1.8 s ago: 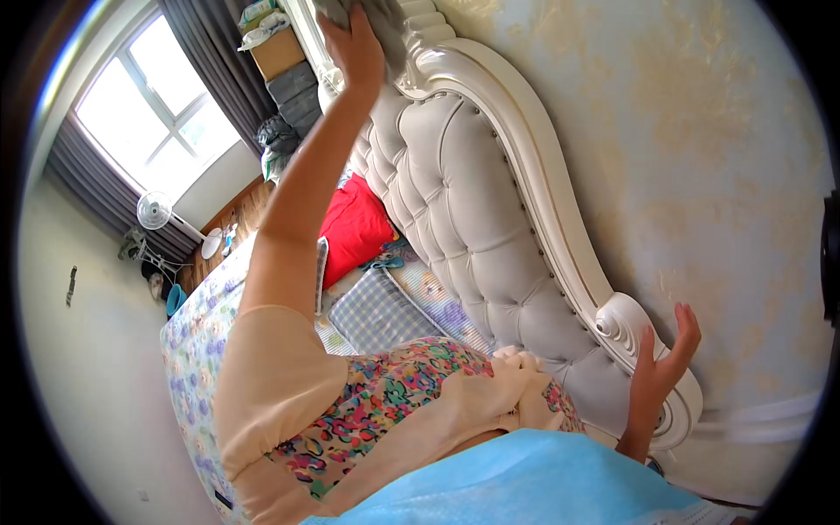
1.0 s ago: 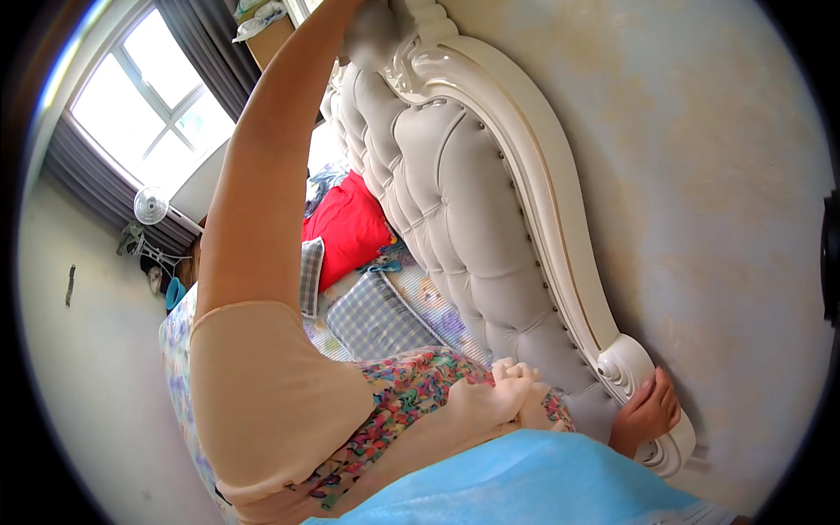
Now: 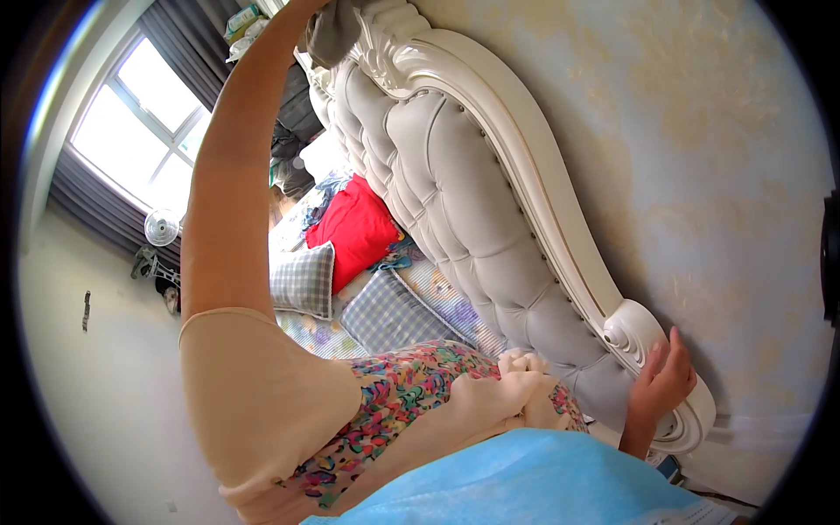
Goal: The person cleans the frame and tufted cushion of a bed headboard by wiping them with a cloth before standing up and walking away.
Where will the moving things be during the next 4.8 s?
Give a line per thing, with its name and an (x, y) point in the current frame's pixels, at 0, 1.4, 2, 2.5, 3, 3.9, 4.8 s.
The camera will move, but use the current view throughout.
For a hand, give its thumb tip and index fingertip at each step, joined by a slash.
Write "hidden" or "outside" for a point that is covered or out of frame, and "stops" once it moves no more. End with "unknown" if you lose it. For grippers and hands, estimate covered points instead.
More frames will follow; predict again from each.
gray cleaning cloth: (333, 31) (343, 30) (373, 42) (402, 72) (407, 86) (402, 84) (419, 99)
left hand: outside outside (384, 0)/outside (409, 21)/(416, 6) (411, 32)/(412, 18) (417, 29)/(403, 22) (444, 41)/(446, 29)
right hand: (663, 346)/(677, 327) (657, 338)/(660, 330) (657, 336)/(658, 328) (654, 336)/(657, 327) stops

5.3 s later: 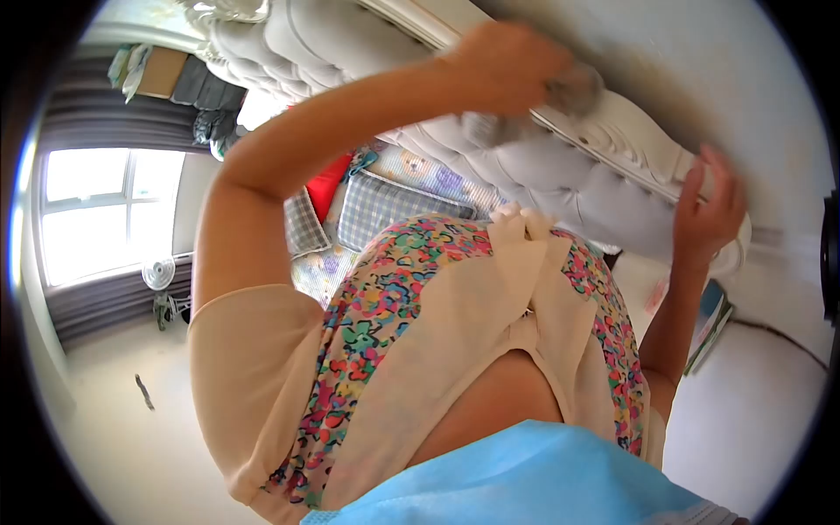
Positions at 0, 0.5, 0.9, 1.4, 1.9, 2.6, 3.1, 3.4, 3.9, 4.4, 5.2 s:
gray cleaning cloth: (551, 97) (591, 85) (582, 116) (583, 118) (589, 131) (600, 122) (513, 133) (556, 87) (561, 105) (566, 99) (483, 159)
left hand: (535, 86)/(550, 65) (580, 77)/(577, 60) (573, 110)/(587, 82) (579, 98)/(568, 81) (588, 117)/(581, 100) (595, 101)/(598, 80) (503, 140)/(512, 104) (547, 119)/(586, 104) (573, 91)/(582, 84) (573, 91)/(578, 88) (471, 145)/(498, 147)
right hand: (700, 159)/(702, 147) (745, 173)/(742, 161) (744, 174)/(741, 160) (749, 178)/(745, 164) (748, 188)/(744, 174) (745, 185)/(742, 170) (747, 198)/(745, 181) (748, 195)/(745, 179) (745, 191)/(742, 178) (744, 188)/(740, 173) (743, 184)/(739, 173)

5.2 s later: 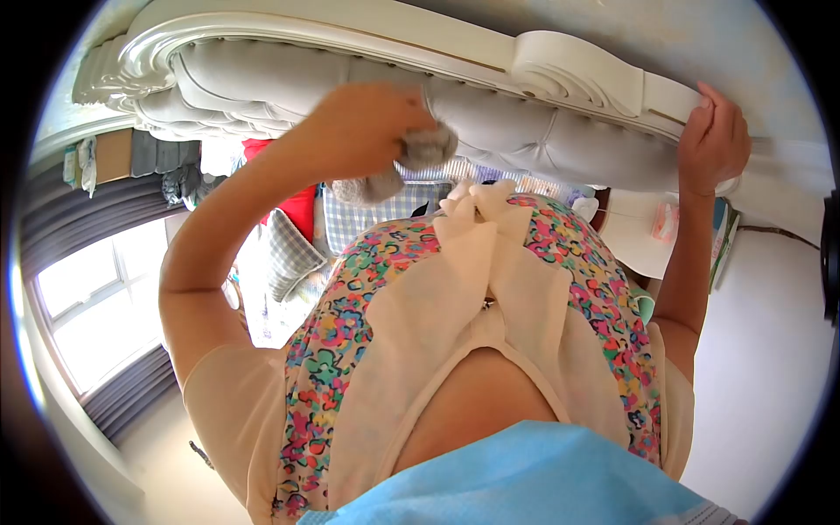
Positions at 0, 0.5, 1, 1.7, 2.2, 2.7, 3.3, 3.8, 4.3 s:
gray cleaning cloth: (407, 155) (522, 64) (574, 45) outside (162, 83) (412, 80) (182, 124) (62, 142) (99, 128)
left hand: (390, 146)/(419, 137) (510, 61)/(534, 44) (644, 115)/(656, 112) (299, 50)/(318, 19) (129, 52)/(109, 29) (440, 127)/(450, 112) (204, 128)/(183, 112) unknown
right hand: (707, 97)/(699, 85) (716, 111)/(721, 96) (710, 107)/(713, 90) (716, 115)/(733, 106) (722, 115)/(735, 104) (601, 91)/(617, 45) outside outside outside

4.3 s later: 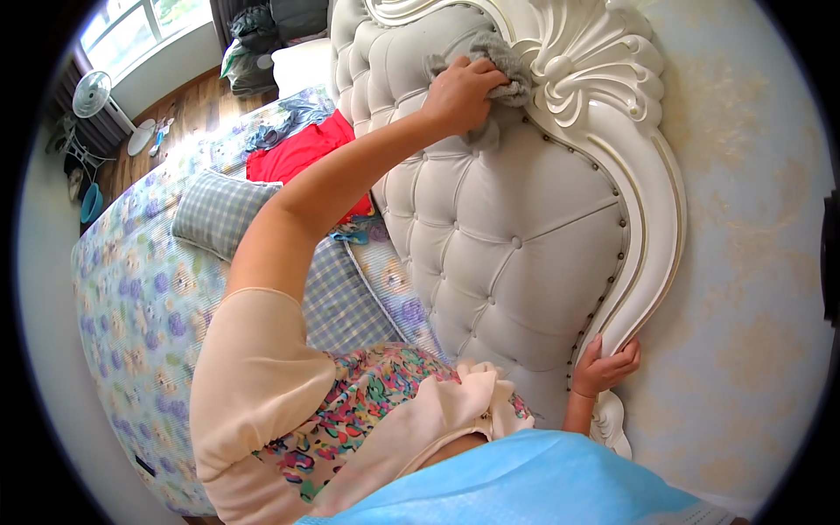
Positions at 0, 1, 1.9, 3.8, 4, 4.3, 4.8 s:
gray cleaning cloth: (496, 79) (521, 121) (563, 139) hidden (590, 129) (579, 146) (584, 125)
left hand: (485, 91)/(503, 71) (504, 138)/(523, 119) (587, 103)/(614, 75) unknown

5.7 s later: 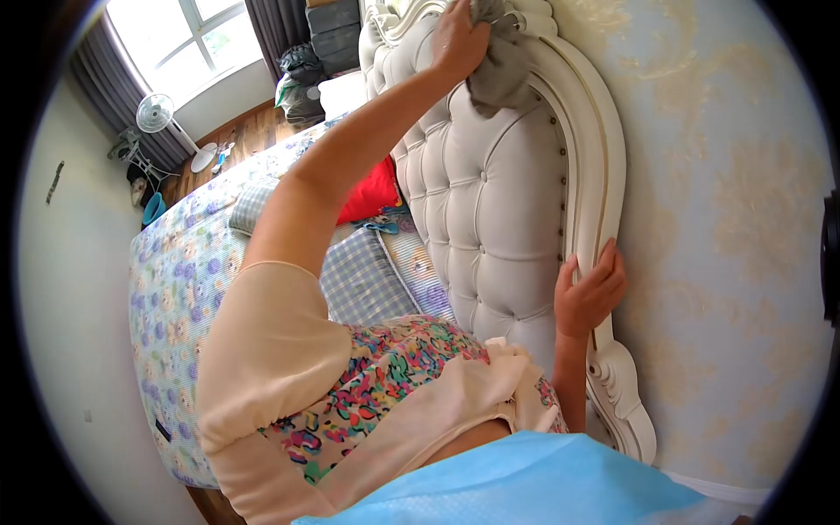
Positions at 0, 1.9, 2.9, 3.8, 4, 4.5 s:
gray cleaning cloth: (499, 63) (498, 87) (480, 67) (442, 64) (447, 50) (440, 67)
left hand: (489, 37)/(491, 10) (543, 47)/(549, 36) (477, 80)/(491, 55) (439, 56)/(445, 41) (437, 27)/(435, 13) (437, 29)/(437, 6)

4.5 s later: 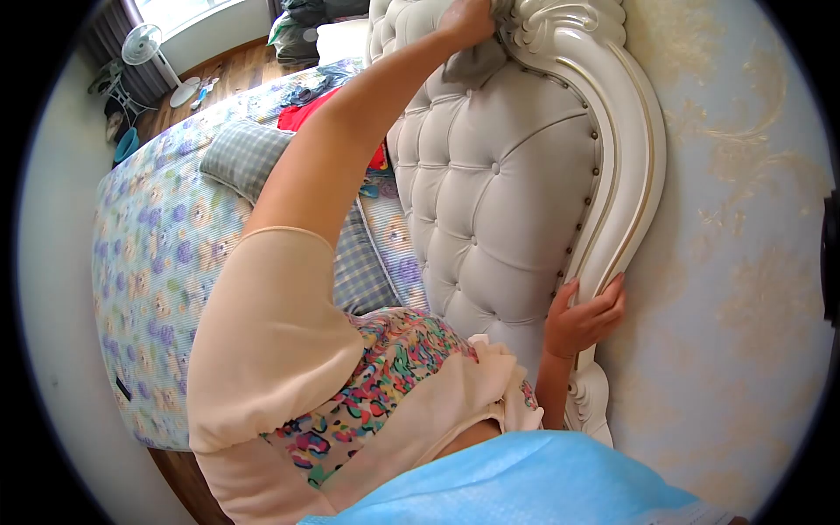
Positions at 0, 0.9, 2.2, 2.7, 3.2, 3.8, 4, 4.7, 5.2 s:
gray cleaning cloth: (480, 50) (501, 76) (570, 75) (535, 82) (494, 63) (484, 73) (497, 84) (570, 171) (550, 258)
left hand: (491, 10)/outside (500, 60)/(499, 48) (553, 102)/(589, 98) (528, 100)/(556, 85) (476, 23)/(478, 18) (500, 42)/(496, 32) (516, 67)/(514, 57) (582, 154)/(586, 134) (540, 273)/(561, 255)

